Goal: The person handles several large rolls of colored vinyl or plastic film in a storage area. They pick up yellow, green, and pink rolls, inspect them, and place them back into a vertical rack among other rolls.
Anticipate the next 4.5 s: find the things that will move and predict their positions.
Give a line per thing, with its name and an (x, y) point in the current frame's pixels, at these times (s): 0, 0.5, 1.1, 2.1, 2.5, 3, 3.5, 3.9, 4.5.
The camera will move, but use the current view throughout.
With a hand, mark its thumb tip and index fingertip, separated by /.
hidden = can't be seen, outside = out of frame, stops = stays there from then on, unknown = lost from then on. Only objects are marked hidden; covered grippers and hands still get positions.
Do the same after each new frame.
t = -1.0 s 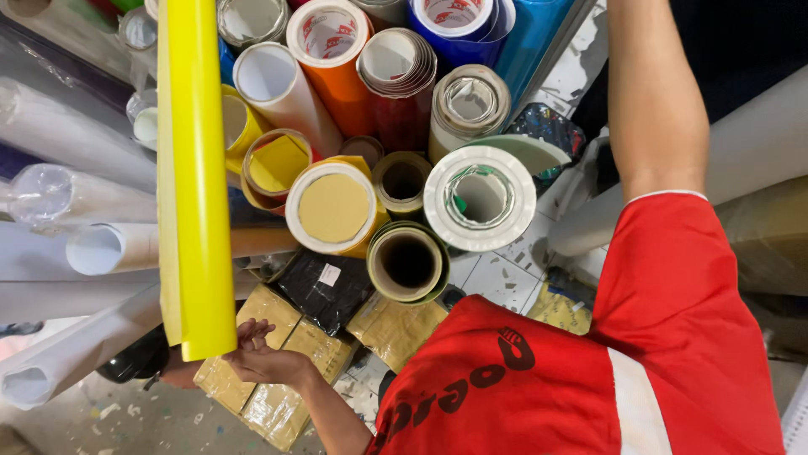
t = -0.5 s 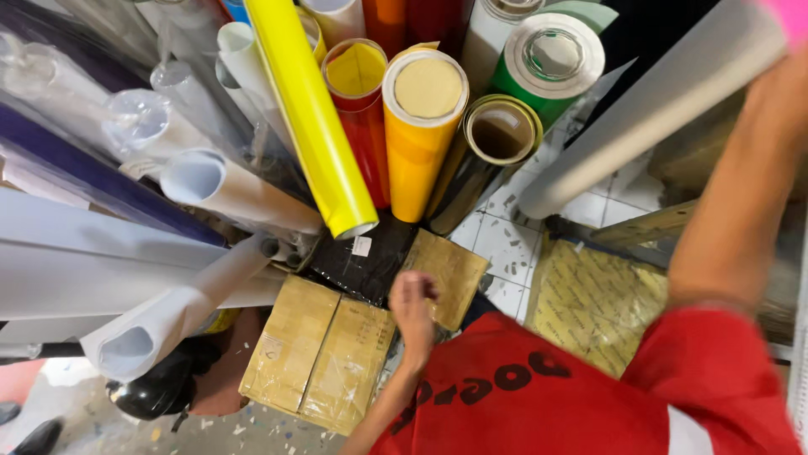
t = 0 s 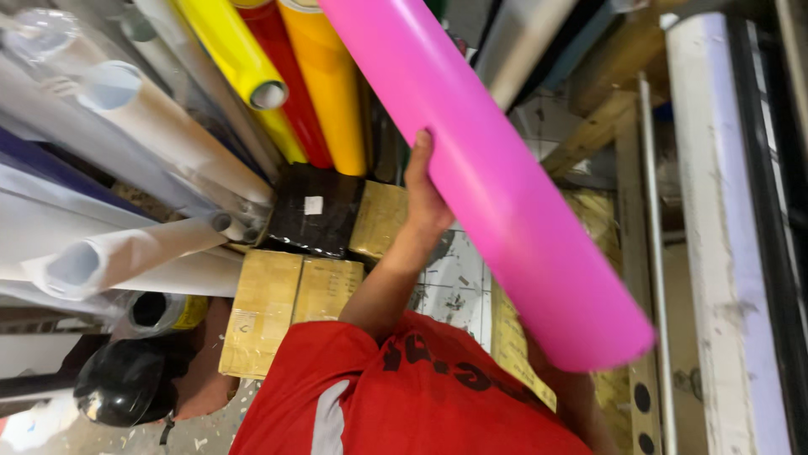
pink vinyl roll: (477, 171) (434, 286) (314, 413) (221, 412) (197, 427) (182, 443) (185, 437) (164, 451) (178, 440)
left hand: (424, 135)/(459, 121) (435, 299)/(455, 268) (292, 383)/(307, 365) (196, 397)/(199, 380) (180, 410)/(179, 399) (159, 424)/(160, 418) (151, 420)/(155, 413) (127, 440)/(123, 424) (154, 415)/(169, 415)
right hand: (539, 323)/(527, 288) outside/(509, 434) outside (384, 431)/(361, 410) (384, 442)/(356, 425) (384, 423)/(345, 408) (393, 432)/(346, 413) (401, 420)/(371, 404) (391, 419)/(360, 398)

